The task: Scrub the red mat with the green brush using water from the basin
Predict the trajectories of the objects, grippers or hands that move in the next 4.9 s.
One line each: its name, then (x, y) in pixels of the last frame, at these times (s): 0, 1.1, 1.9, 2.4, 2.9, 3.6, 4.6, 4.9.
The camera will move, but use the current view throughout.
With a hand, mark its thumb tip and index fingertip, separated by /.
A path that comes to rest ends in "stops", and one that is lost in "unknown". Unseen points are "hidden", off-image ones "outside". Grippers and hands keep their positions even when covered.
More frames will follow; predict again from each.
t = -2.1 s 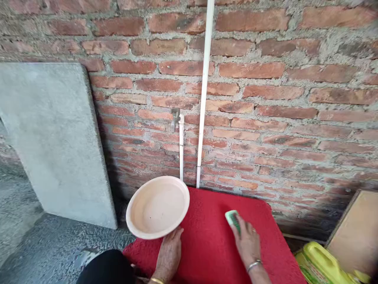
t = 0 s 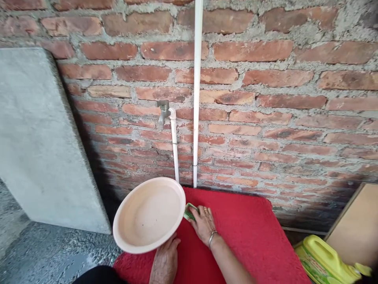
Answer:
green scrub brush: (190, 213) (274, 218) (280, 232) (290, 243) (295, 247) (292, 242) (188, 251) (200, 244)
right hand: (191, 217)/(189, 207) (273, 215)/(278, 213) (280, 235)/(286, 228) (292, 239)/(290, 238) (297, 242)/(294, 240) (290, 244)/(298, 238) (191, 257)/(191, 241) (200, 250)/(202, 235)

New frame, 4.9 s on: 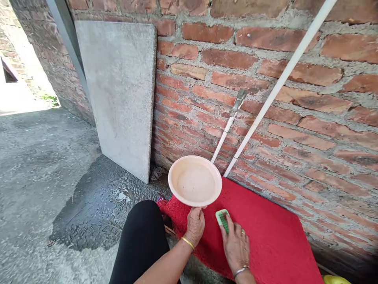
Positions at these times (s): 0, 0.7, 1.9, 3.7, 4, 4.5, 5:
green scrub brush: (224, 222) (243, 241) (214, 255) (218, 197) (235, 201) (298, 245) (286, 226)
right hand: (224, 226)/(226, 216) (242, 246)/(246, 235) (218, 264)/(212, 250) (219, 198)/(222, 191) (236, 203)/(240, 197) (295, 240)/(307, 243) (285, 227)/(293, 222)

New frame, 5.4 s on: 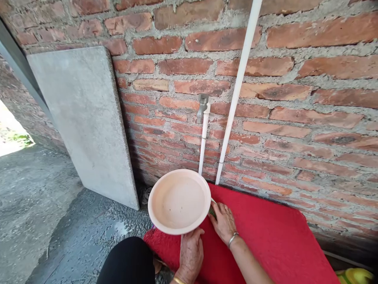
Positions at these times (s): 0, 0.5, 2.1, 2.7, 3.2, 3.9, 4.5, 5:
green scrub brush: (212, 208) (273, 207) (326, 247) (316, 248) (321, 256) (264, 241) (295, 255) (329, 271)
right hand: (212, 211)/(211, 202) (272, 207)/(278, 203) (324, 239)/(333, 242) (316, 244)/(321, 242) (323, 251)/(323, 249) (267, 249)/(262, 234) unknown

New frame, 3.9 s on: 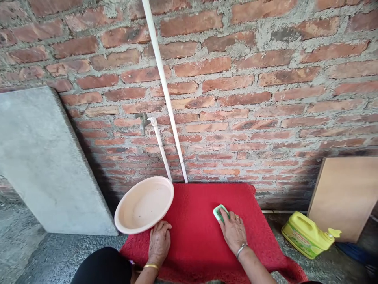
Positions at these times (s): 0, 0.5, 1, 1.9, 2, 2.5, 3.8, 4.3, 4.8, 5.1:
green scrub brush: (221, 215) (243, 217) (265, 219) (184, 233) (199, 230) (238, 226) hidden (197, 218) (219, 216) (184, 219)
left hand: (164, 232)/(171, 229) (165, 231)/(172, 230) (165, 231)/(172, 229) (167, 231)/(174, 230) (168, 232)/(174, 230) (169, 231)/(175, 230) (161, 218)/(164, 211) (162, 220)/(161, 219) stops

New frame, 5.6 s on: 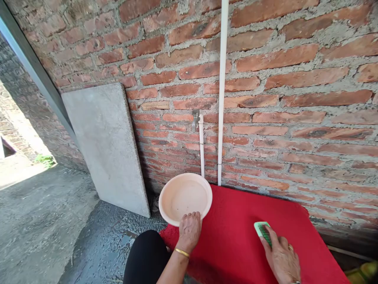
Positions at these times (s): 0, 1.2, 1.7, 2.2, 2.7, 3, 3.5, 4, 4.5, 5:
green scrub brush: (265, 234) (221, 221) (250, 224) (246, 221) (228, 231) (255, 225) (259, 235) (298, 247) (259, 239) (264, 237)
right hand: (264, 236)/(263, 226) (226, 226)/(221, 215) (251, 227)/(252, 219) (248, 226)/(247, 217) (233, 239)/(228, 225) (257, 232)/(256, 222) (261, 243)/(259, 231) (297, 250)/(298, 240) (265, 248)/(259, 233) (270, 246)/(265, 232)

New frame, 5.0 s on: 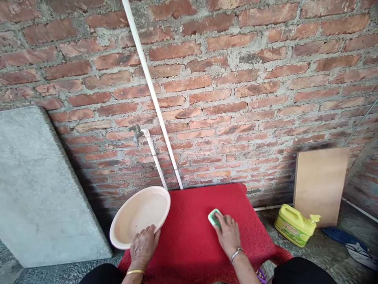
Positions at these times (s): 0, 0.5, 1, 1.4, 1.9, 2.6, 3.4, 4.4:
green scrub brush: (216, 219) (228, 218) (229, 214) (231, 217) (220, 221) (241, 219) (237, 217) (224, 208)
right hand: (220, 224)/(217, 215) (230, 220)/(230, 212) (228, 218)/(230, 210) (228, 220)/(232, 211) (220, 226)/(221, 216) (239, 220)/(242, 213) (236, 218)/(239, 211) (223, 208)/(224, 203)

